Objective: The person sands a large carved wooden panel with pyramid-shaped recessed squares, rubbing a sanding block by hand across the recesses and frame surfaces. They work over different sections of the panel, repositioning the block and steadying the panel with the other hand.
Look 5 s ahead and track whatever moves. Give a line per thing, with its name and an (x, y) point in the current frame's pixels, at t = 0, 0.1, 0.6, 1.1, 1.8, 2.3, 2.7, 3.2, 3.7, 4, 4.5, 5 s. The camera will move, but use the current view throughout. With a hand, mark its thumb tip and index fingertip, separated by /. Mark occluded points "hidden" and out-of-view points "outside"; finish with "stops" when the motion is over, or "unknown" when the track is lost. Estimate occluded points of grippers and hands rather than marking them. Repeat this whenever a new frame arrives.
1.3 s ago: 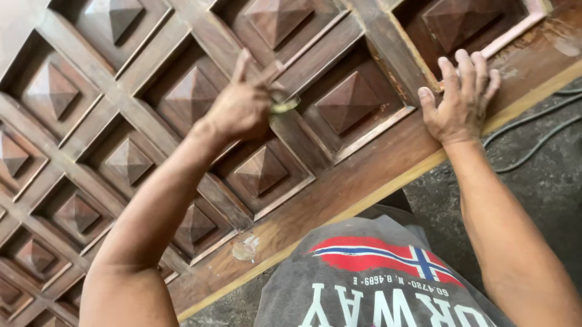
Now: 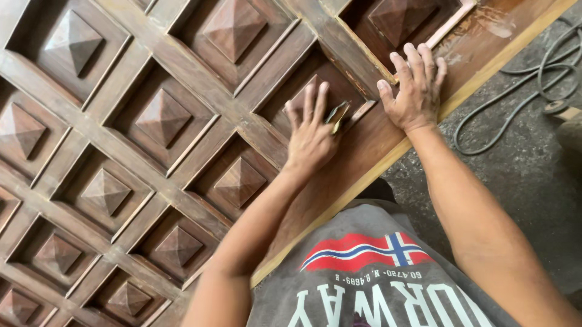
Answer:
folded yellow and dark grey sandpaper: (337, 115) (338, 116) (327, 133) (358, 114) (344, 113) (318, 135) (323, 129) (344, 104) (322, 125) (326, 131) (293, 122) (259, 113)
left hand: (327, 139)/(331, 131) (323, 145)/(323, 138) (334, 136)/(343, 111) (346, 129)/(353, 104) (330, 140)/(336, 111) (316, 147)/(326, 126) (330, 133)/(335, 116) (334, 133)/(329, 132) (338, 127)/(339, 110) (341, 132)/(339, 116) (358, 135)/(357, 109) (273, 136)/(265, 120)

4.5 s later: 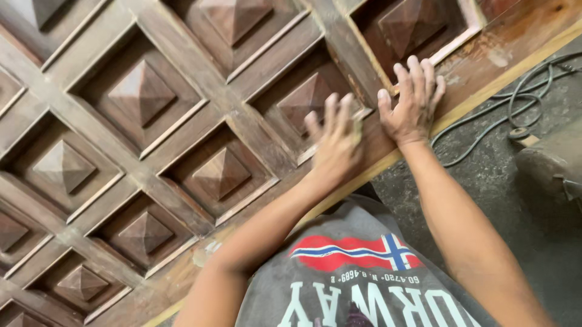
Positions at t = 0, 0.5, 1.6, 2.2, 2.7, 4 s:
folded yellow and dark grey sandpaper: (290, 119) (255, 105) (367, 110) (349, 123) (307, 162) (355, 138)
left hand: (353, 141)/(356, 115) (268, 131)/(261, 113) (256, 165)/(248, 163) (236, 158)/(200, 161) (237, 157)/(200, 161) (263, 159)/(241, 154)
right hand: (380, 92)/(397, 65) (380, 87)/(395, 61) (364, 113)/(359, 104) (339, 127)/(329, 122) (331, 146)/(313, 141) (354, 144)/(351, 125)

